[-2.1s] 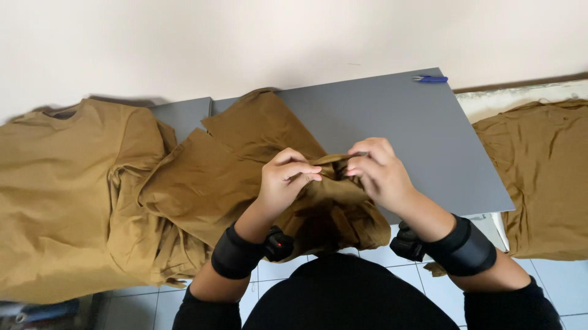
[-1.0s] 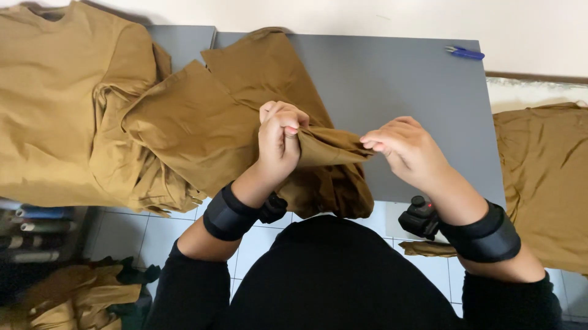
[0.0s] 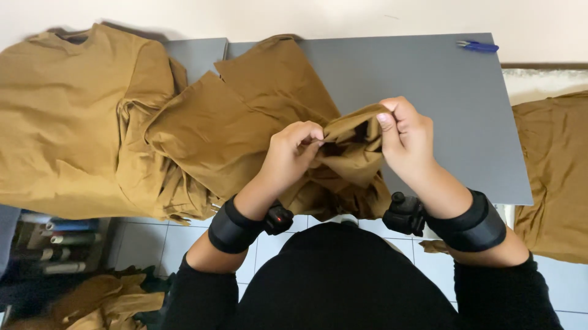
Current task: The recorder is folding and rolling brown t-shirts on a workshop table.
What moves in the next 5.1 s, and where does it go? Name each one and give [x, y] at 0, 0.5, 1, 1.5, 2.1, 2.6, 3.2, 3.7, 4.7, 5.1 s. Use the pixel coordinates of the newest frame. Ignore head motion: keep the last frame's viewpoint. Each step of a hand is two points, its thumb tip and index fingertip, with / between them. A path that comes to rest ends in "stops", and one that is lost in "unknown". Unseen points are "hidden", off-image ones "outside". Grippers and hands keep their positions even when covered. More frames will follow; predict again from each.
brown long-sleeved t-shirt: [257, 124] [269, 122] [260, 123] [260, 123] [296, 126] [289, 135] [323, 151] [333, 148] [325, 151] [315, 150]
left hand: [322, 142]/[319, 136] [335, 132]/[333, 131] [352, 153]/[350, 126] [340, 149]/[330, 141] [256, 160]/[256, 145] [241, 195]/[233, 171] [231, 184]/[229, 185] [267, 247]/[242, 197] [101, 110]/[113, 121] [218, 121]/[208, 100]
right hand: [377, 112]/[376, 112] [365, 143]/[374, 135] [392, 138]/[383, 144] [371, 161]/[374, 150] [566, 88]/[587, 69] [411, 163]/[412, 138] [481, 10]/[467, 7] [397, 77]/[395, 47] [537, 179]/[536, 184] [432, 131]/[443, 121]

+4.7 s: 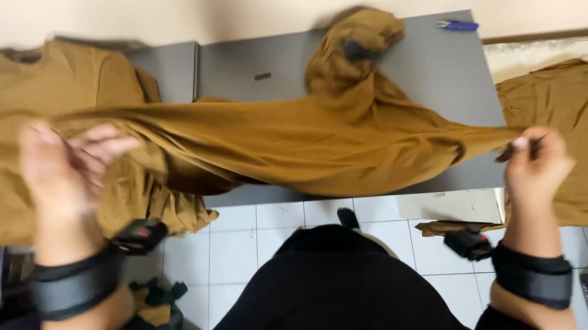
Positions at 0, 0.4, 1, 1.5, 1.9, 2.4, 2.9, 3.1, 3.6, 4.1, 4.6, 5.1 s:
brown long-sleeved t-shirt: [308, 142] [297, 141] [294, 134] [285, 136] [257, 140] [286, 143] [293, 140] [299, 141] [314, 155] [309, 149] [307, 152] [300, 158]
left hand: [51, 134]/[68, 144] [190, 125]/[175, 103] [200, 160]/[197, 162] [195, 172]/[199, 169] [100, 163]/[95, 164] [186, 169]/[170, 158] [267, 191]/[264, 182] [251, 183]/[253, 181] [384, 193]/[382, 181] [328, 164]/[324, 165] [355, 186]/[363, 188] [346, 191]/[357, 178]
right hand: [517, 139]/[517, 144] [412, 105]/[421, 93] [367, 161]/[367, 158] [338, 153]/[338, 142] [394, 123]/[390, 119] [387, 189]/[386, 185] [389, 181]/[389, 173] [411, 174]/[405, 170] [408, 182]/[403, 180] [431, 166]/[429, 167] [393, 202]/[387, 199] [381, 194]/[380, 191]

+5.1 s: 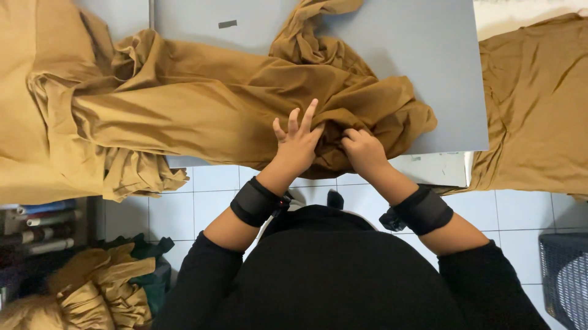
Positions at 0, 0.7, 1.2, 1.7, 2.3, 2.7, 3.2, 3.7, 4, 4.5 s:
brown long-sleeved t-shirt: [262, 103] [258, 101] [260, 100] [252, 89] [252, 95] [249, 95] [248, 94] [243, 85] [242, 84] [244, 94]
left hand: [310, 142]/[322, 128] [304, 101]/[302, 100] [330, 104]/[330, 101] [285, 90]/[284, 91] [327, 144]/[322, 137] [314, 148]/[310, 148] [322, 137]/[318, 137] [290, 109]/[290, 111] [283, 105]/[285, 100] [326, 134]/[324, 133]
right hand: [345, 145]/[345, 142] [386, 124]/[386, 128] [347, 130]/[344, 121] [367, 123]/[368, 124] [374, 134]/[375, 132] [372, 144]/[376, 143] [337, 151]/[336, 139] [348, 125]/[348, 130] [382, 103]/[384, 105] [371, 129]/[373, 133]

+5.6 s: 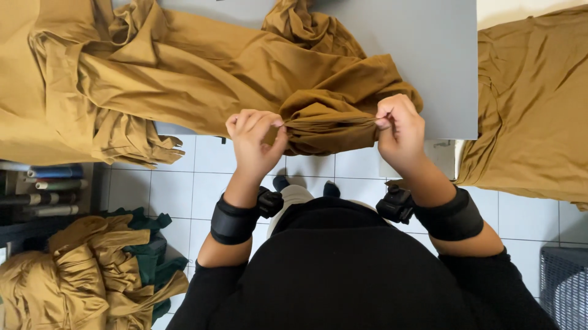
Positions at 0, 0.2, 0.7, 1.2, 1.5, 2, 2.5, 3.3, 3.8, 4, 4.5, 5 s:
brown long-sleeved t-shirt: [248, 78] [248, 77] [251, 74] [250, 78] [251, 77] [246, 73] [248, 74] [234, 83] [226, 83] [230, 78] [239, 88] [254, 85]
left hand: [283, 128]/[280, 124] [293, 128]/[289, 122] [302, 108]/[304, 108] [317, 114]/[315, 113] [307, 115]/[305, 115] [294, 108]/[297, 111] [332, 106]/[326, 105] [297, 92]/[297, 92] [284, 102]/[281, 101] [271, 104]/[268, 100] [329, 118]/[320, 114] [342, 132]/[345, 131]
right hand: [383, 119]/[379, 119] [370, 118]/[374, 119] [377, 120]/[376, 119] [346, 120]/[345, 116] [346, 118]/[348, 111] [360, 104]/[364, 103] [378, 105]/[376, 112] [362, 120]/[366, 117] [327, 110]/[334, 106] [356, 98]/[356, 96] [386, 114]/[385, 120] [389, 135]/[390, 126]

